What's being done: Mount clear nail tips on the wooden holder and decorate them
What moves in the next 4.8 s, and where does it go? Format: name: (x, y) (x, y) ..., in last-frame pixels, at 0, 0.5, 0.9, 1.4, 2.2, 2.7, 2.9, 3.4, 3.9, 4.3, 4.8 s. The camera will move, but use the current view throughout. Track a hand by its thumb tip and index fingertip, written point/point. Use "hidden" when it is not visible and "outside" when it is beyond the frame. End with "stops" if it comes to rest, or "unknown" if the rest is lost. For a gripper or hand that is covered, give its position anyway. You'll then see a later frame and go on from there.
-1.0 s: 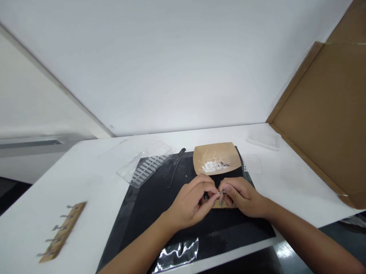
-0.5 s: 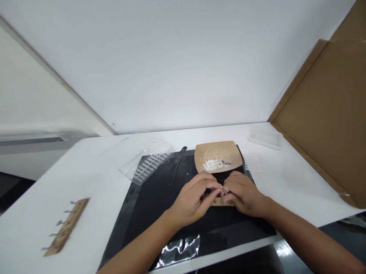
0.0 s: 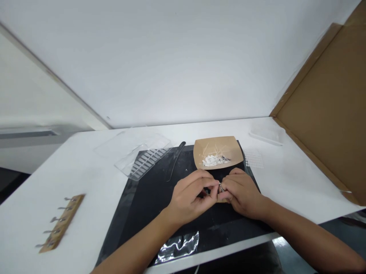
left hand: (216, 185)/(220, 185) (216, 187)/(220, 185) (216, 187)/(220, 186) (216, 187)/(219, 186) (217, 187)/(218, 187) (217, 188)/(218, 189) (217, 188)/(218, 190) (217, 190)/(220, 188) (216, 189)/(219, 189) (216, 192)/(217, 192) (218, 193)/(216, 192)
right hand: (220, 197)/(227, 199) (219, 198)/(227, 200) (218, 196)/(226, 200) (219, 200)/(226, 201) (220, 200)/(225, 200) (224, 195)/(228, 207) (225, 193)/(228, 206) (219, 196)/(226, 195) (221, 187)/(227, 190) stops

